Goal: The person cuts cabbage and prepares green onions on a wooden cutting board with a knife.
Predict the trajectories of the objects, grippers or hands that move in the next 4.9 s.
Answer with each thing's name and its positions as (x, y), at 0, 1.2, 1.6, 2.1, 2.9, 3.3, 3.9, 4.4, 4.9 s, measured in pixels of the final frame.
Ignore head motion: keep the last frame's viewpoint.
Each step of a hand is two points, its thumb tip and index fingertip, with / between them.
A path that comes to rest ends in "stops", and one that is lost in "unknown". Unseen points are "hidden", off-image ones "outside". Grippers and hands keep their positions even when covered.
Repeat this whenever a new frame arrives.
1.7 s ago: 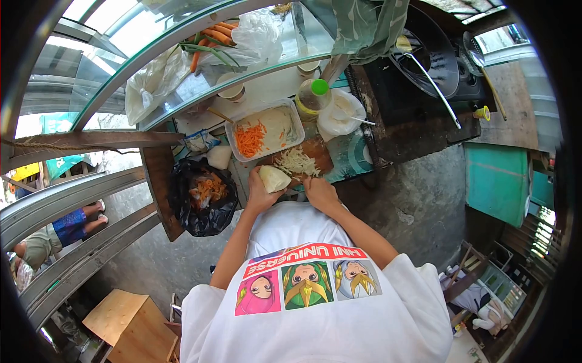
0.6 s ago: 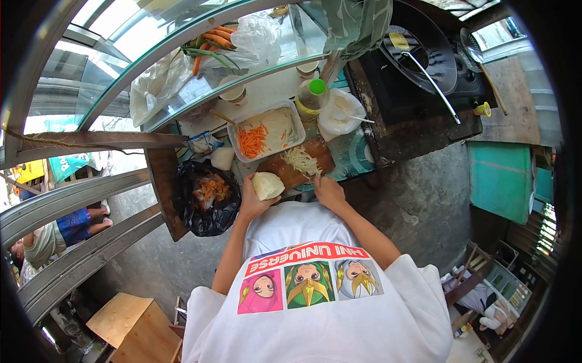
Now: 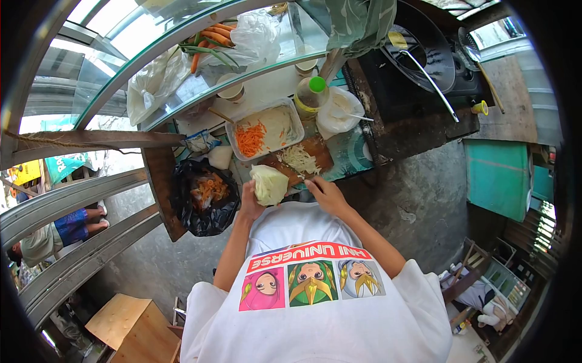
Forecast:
cabbage wedge: (269, 184) (278, 184) (276, 181) (279, 174) (282, 173) (282, 173) (284, 174) stops
kitchen knife: (296, 173) (285, 161) (285, 164) (284, 180) (288, 180) (288, 178) (290, 172) (293, 174) (298, 181)
left hand: (254, 182)/(274, 175) (266, 174)/(280, 177) (282, 189)/(272, 168) (282, 185)/(270, 166) (282, 186)/(270, 174) (285, 186)/(273, 171) (284, 186)/(275, 163) stops
right hand: (308, 182)/(312, 188) (285, 195)/(290, 173) (282, 193)/(287, 179) (296, 190)/(307, 189) (297, 189)/(309, 193) (296, 187)/(307, 192) (301, 184)/(310, 194) (302, 185)/(311, 195) (314, 191)/(323, 202)

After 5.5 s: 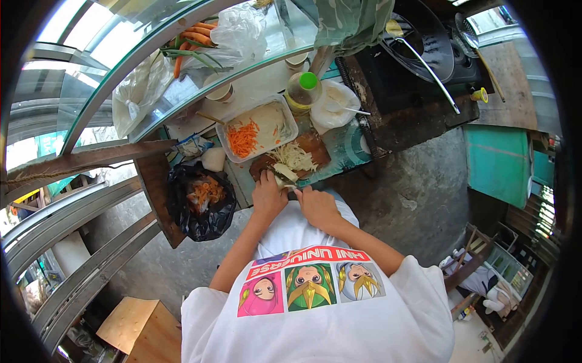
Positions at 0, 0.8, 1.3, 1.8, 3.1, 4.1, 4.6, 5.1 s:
right hand: (296, 191)/(308, 197) (290, 183)/(302, 191) (295, 186)/(307, 192) (306, 186)/(316, 195) (307, 191)/(317, 195) (300, 185)/(313, 194) (301, 181)/(314, 193) (303, 180)/(314, 189)

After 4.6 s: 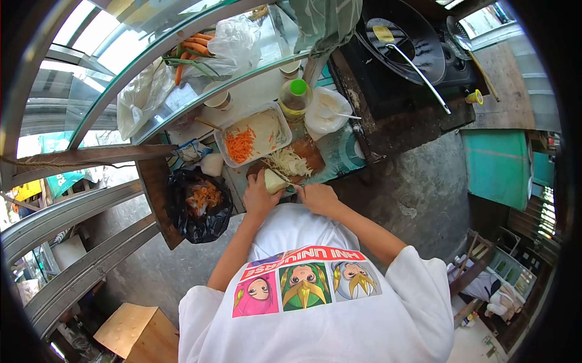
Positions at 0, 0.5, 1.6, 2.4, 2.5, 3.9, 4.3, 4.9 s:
cabbage wedge: (274, 181) (274, 178) (226, 178) (219, 141) (214, 82) (250, 39) stops
kitchen knife: (282, 177) (286, 177) (288, 178) (292, 177) (293, 178) (322, 160) (321, 149) (327, 150)
left hand: (281, 190)/(264, 169) (281, 191)/(263, 169) (234, 182)/(210, 181) (224, 160)/(199, 140) (220, 101)/(189, 79) (280, 190)/(278, 176) (290, 173)/(283, 167) (274, 167)/(271, 165)
right hand: (295, 185)/(308, 197) (297, 184)/(309, 193) (304, 188)/(314, 189) (307, 188)/(316, 190) (304, 188)/(314, 189) (338, 173)/(342, 172) (326, 149)/(331, 146) (297, 165)/(300, 163)

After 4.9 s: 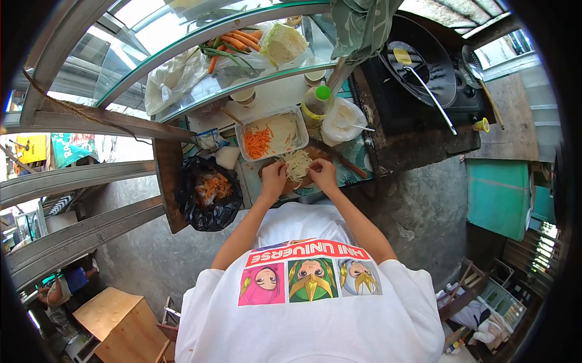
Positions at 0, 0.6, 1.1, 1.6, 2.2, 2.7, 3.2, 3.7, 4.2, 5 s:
pile of shredded cabbage: (297, 165) (295, 166) (296, 166) (296, 164) (295, 165) (297, 164) (295, 165) (295, 165) (295, 164) (274, 147)
left hand: (287, 167)/(285, 165) (284, 166)/(281, 163) (286, 167)/(280, 167) (297, 169)/(293, 165) (283, 168)/(280, 167) (295, 172)/(294, 169) (295, 176)/(292, 176) (285, 169)/(285, 168) (292, 172)/(282, 159) (275, 157)/(266, 148)
right hand: (309, 169)/(312, 167) (306, 161)/(305, 157) (309, 161)/(308, 158) (304, 166)/(303, 152) (310, 167)/(310, 159) (304, 167)/(303, 165) (300, 171)/(301, 169) (299, 173)/(300, 170) (305, 166)/(306, 154) (280, 153)/(279, 139)

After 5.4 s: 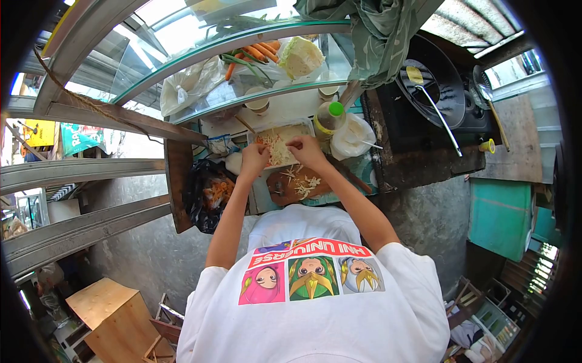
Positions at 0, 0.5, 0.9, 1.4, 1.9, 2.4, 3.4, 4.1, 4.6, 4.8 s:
left hand: (271, 153)/(267, 148) (289, 193)/(283, 187) (291, 183)/(283, 171) (296, 183)/(293, 174) (299, 199)/(293, 178) (298, 190)/(299, 181) (264, 168)/(266, 173) (275, 183)/(274, 183) (281, 192)/(279, 187) (281, 193)/(279, 188)
right hand: (288, 149)/(288, 145) (319, 184)/(318, 180) (325, 168)/(325, 161) (307, 180)/(300, 167) (321, 187)/(319, 171) (303, 186)/(302, 178) (300, 190)/(296, 169) (311, 195)/(310, 190) (285, 151)/(283, 148) (301, 180)/(298, 175)

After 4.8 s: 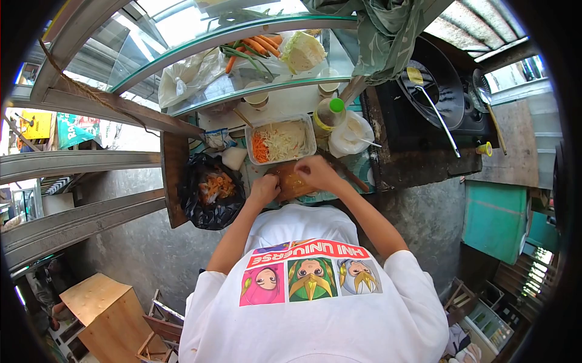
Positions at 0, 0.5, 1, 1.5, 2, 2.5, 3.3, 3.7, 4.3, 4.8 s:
left hand: (278, 189)/(276, 184) (274, 173)/(270, 171) (268, 154)/(263, 157) (249, 165)/(251, 169) (253, 176)/(259, 178) (266, 187)/(267, 187) (281, 202)/(277, 192) (281, 202)/(277, 192) (273, 205)/(270, 194) (276, 204)/(272, 194)
right hand: (299, 176)/(296, 171) (299, 184)/(299, 174) (297, 183)/(295, 178) (291, 149)/(289, 145) (300, 184)/(294, 168) (294, 195)/(282, 181) (308, 214)/(295, 200) (298, 205)/(286, 191) (310, 183)/(307, 164) (347, 183)/(351, 168)

